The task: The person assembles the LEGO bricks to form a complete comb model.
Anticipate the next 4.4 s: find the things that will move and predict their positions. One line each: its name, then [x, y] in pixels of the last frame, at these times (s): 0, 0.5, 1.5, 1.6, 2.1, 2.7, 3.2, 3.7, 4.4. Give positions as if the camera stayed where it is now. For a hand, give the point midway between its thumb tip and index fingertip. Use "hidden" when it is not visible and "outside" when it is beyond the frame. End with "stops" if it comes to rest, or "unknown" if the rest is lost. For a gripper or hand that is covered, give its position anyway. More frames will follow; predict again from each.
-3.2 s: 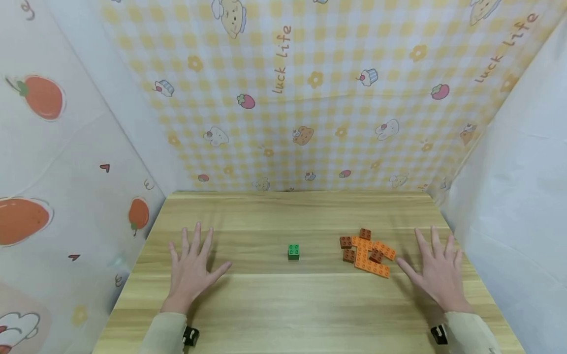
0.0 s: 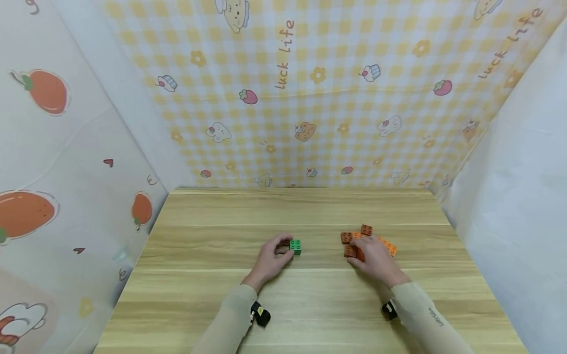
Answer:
brown square LEGO brick: [350, 251] [349, 250] [336, 242] [334, 242] [323, 241] [312, 240] [303, 240] [298, 241] [296, 242]
right hand: [347, 254] [347, 252] [333, 244] [331, 245] [320, 241] [309, 240] [300, 241] [295, 243] [293, 243]

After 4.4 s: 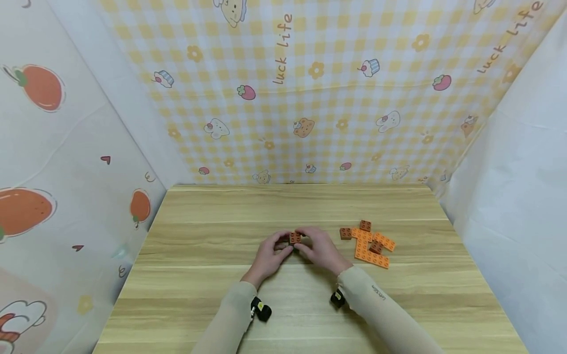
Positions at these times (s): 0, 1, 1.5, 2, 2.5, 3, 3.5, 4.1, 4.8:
right hand: [292, 239] [291, 239] [294, 237] [293, 239] [293, 240] [293, 239] [294, 238] [322, 245] [363, 254]

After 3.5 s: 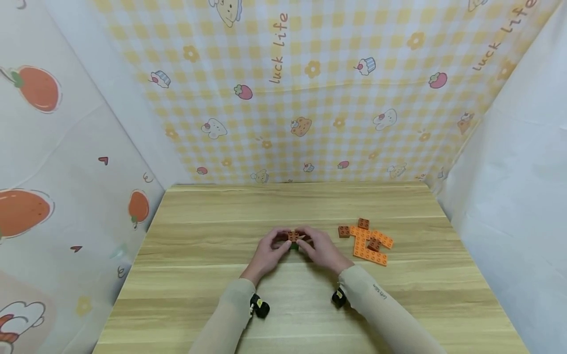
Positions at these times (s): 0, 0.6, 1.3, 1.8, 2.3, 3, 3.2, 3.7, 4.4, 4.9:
orange rectangular LEGO plate: [377, 258] [377, 258] [377, 258] [377, 258] [376, 257] [374, 257] [374, 256] [371, 251] [352, 240] [340, 236]
right hand: [292, 237] [321, 243] [361, 252] [369, 255] [369, 259] [375, 260] [375, 259] [371, 253] [353, 242] [338, 237]

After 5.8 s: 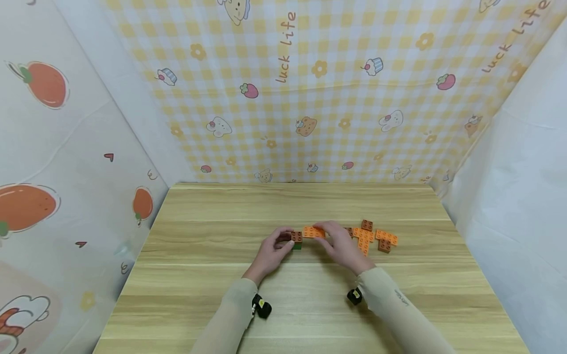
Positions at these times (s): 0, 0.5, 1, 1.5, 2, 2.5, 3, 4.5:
orange rectangular LEGO plate: [314, 232] [304, 234] stops
right hand: [310, 233] [300, 235] stops

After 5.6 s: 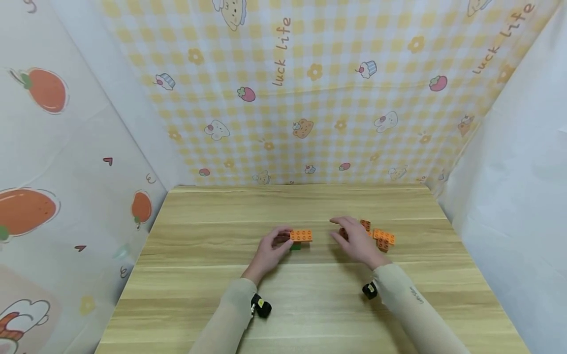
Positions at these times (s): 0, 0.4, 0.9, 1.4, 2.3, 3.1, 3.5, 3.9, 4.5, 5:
brown square LEGO brick: [344, 233] [344, 233] [345, 233] [345, 233] [343, 229] [335, 225] [329, 226] [323, 225] [314, 226] [307, 227]
right hand: [328, 228] [337, 230] [340, 233] [342, 236] [338, 230] [331, 226] [325, 227] [319, 227] [310, 227] [303, 229]

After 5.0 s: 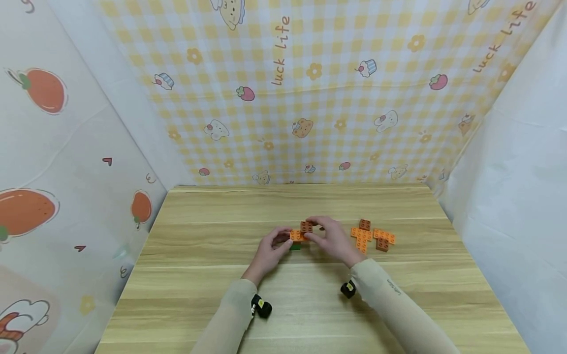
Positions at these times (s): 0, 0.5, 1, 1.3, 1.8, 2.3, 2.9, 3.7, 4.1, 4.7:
brown square LEGO brick: [307, 227] [299, 230] stops
right hand: [302, 229] [296, 232] [293, 233] stops

